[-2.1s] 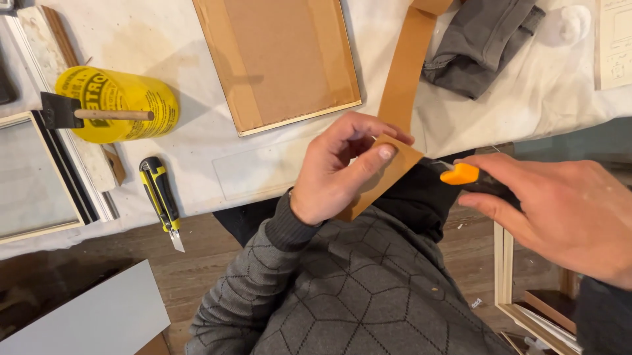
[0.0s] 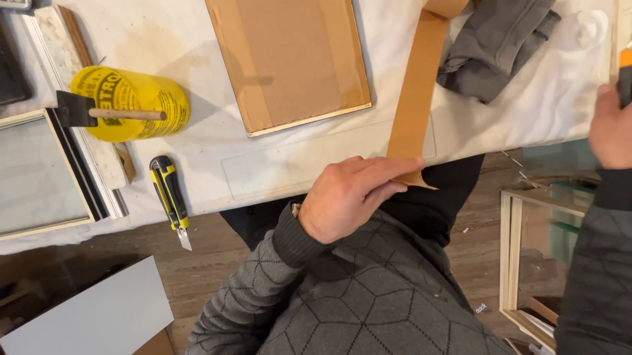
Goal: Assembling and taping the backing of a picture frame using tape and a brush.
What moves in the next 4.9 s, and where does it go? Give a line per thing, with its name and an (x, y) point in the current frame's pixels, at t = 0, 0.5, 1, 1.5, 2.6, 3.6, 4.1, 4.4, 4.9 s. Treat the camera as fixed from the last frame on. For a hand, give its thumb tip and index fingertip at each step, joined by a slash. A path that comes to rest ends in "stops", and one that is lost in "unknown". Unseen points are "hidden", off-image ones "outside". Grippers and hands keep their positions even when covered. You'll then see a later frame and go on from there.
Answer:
orange and black scissors: (625, 74) (599, 108) (599, 108) (599, 108) (599, 108) (599, 108) (599, 108) (599, 108) hidden
brown paper tape strip: (413, 179) (414, 176) (406, 179) (350, 193) (304, 168) (279, 182) (279, 182) (282, 179) (292, 177)
roll of brown paper tape: (446, 7) (446, 7) (394, 101) hidden (412, 48) stops
foam brush with wooden handle: (107, 113) (107, 113) (107, 113) (107, 113) (107, 113) hidden hidden (277, 174) (411, 154)
left hand: (400, 189)/(416, 157) (400, 180)/(411, 164) (396, 184)/(406, 169) (348, 157)/(346, 147) (259, 186)/(244, 189) (235, 202)/(223, 227) (237, 200)/(224, 216) (259, 208)/(253, 200) (257, 206)/(255, 197)
right hand: (600, 102)/(613, 92) (458, 33)/outside (398, 130)/(406, 76) unknown

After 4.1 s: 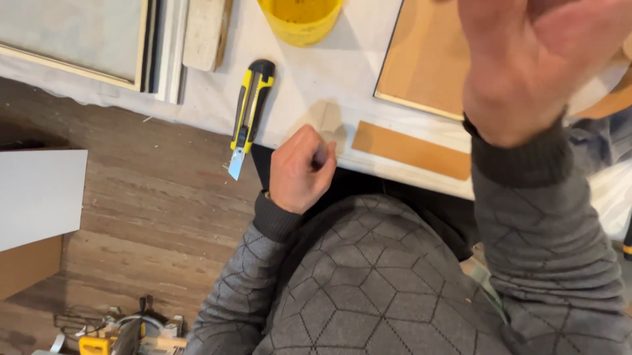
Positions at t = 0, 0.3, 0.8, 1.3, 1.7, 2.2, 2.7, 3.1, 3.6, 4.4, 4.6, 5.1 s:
foam brush with wooden handle: hidden (418, 143) (526, 190) (466, 163) (420, 157) (464, 165) (473, 183) (506, 198) (429, 147) (348, 130) (362, 135) (330, 130)
left hand: (332, 143)/(316, 153) (340, 163)/(347, 152) (339, 159)/(349, 149) (302, 87)/(295, 83) (302, 85)/(294, 80) (300, 90)/(293, 84) (301, 91)/(294, 86) (301, 92)/(294, 87) (281, 89)/(269, 80) (281, 91)/(266, 81) stops

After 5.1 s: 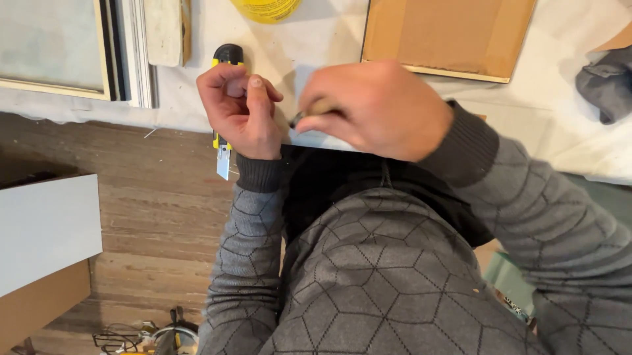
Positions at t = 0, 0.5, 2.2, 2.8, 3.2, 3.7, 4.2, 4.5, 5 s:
brown paper tape strip: (413, 115) (413, 115) (413, 115) (413, 115) (413, 115) (413, 115) (461, 105) (453, 110) (440, 112)
foam brush with wooden handle: (314, 109) (555, 148) (319, 106) (268, 26) outside stops
left hand: (254, 77)/(239, 69) (257, 76)/(244, 68) (251, 74)/(234, 66) (253, 76)/(235, 72) (253, 78)/(237, 71) (258, 77)/(247, 73) (258, 77)/(246, 73) (259, 78)/(248, 72) (341, 131)/(332, 120)
right hand: (310, 135)/(324, 112) (560, 144)/(571, 157) (320, 126)/(330, 111) outside (488, 45)/(485, 51) (533, 143)/(517, 143) (506, 147)/(492, 145) (484, 155)/(487, 138) (489, 133)/(487, 121)

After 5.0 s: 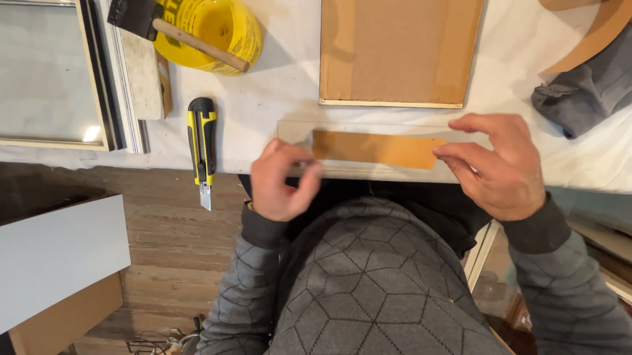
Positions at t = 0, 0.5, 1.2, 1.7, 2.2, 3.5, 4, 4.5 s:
brown paper tape strip: (377, 149) (381, 114) (399, 90) (399, 88) (398, 87) (396, 89) (394, 87) (393, 84)
left hand: (310, 160)/(300, 151) (315, 153)/(310, 138) (320, 87)/(307, 63) (326, 85)/(296, 37) (326, 84)/(297, 40) (325, 82)/(295, 40) (324, 84)/(307, 40) (325, 83)/(308, 40)
right hand: (450, 152)/(444, 143) (450, 114)/(459, 112) (474, 86)/(475, 88) (476, 83)/(477, 86) (475, 85)/(475, 91) (470, 87)/(476, 92) (467, 89)/(473, 96) (465, 91)/(473, 94)

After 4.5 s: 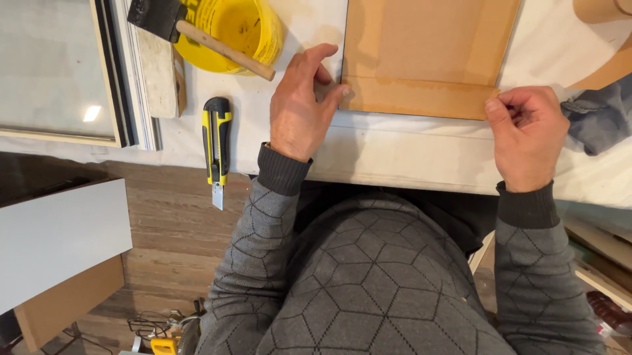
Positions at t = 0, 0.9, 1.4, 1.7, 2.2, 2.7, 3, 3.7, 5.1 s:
brown paper tape strip: (419, 98) (426, 99) (424, 98) (430, 101) (437, 103) stops
gray cloth: (600, 116) (600, 116) (600, 116) (600, 116) (600, 116) (600, 116) (600, 116) outside (522, 174)
left hand: (346, 91)/(333, 47) (411, 182)/(389, 114) (443, 198)/(429, 128) (468, 201)/(466, 130) (464, 198)/(467, 133) (485, 210)/(493, 179) (392, 146)/(360, 174) (465, 184)/(457, 139) (374, 128)/(361, 98)
right hand: (491, 105)/(499, 108) (495, 103)/(501, 110) (490, 105)/(498, 112) (494, 105)/(504, 106) (503, 107)/(519, 99) (598, 125)/(623, 116) (630, 127)/outside outside (491, 184)/(497, 148)

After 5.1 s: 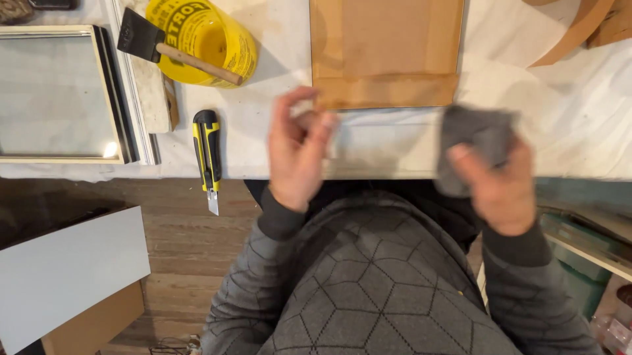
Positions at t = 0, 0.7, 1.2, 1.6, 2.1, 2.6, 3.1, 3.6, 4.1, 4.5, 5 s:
brown paper tape strip: (385, 91) (393, 88) (427, 37) (423, 28) stops
gray cloth: (474, 146) (474, 22) (519, 5) (471, 11) (393, 85) (368, 95) (359, 97) (380, 136) outside (415, 80) (451, 41)
picture frame with brown backing: (385, 41) (380, 41) (384, 13) (384, 12) outside stops
left hand: (329, 117)/(315, 92) (319, 107)/(306, 90) (329, 46)/(301, 15) (363, 21)/outside (360, 23)/outside (349, 23)/outside (349, 21)/outside (353, 21)/outside (353, 21)/outside (355, 21)/outside (355, 27)/outside
right hand: (444, 157)/(447, 124) (495, 27)/(490, 7) (520, 9)/(535, 5) (477, 44)/(477, 19) (408, 96)/(411, 81) (370, 115)/(379, 89) (367, 112)/(372, 87) (393, 152)/(392, 128) (546, 13)/outside (419, 92)/(432, 82) (449, 60)/(463, 40)

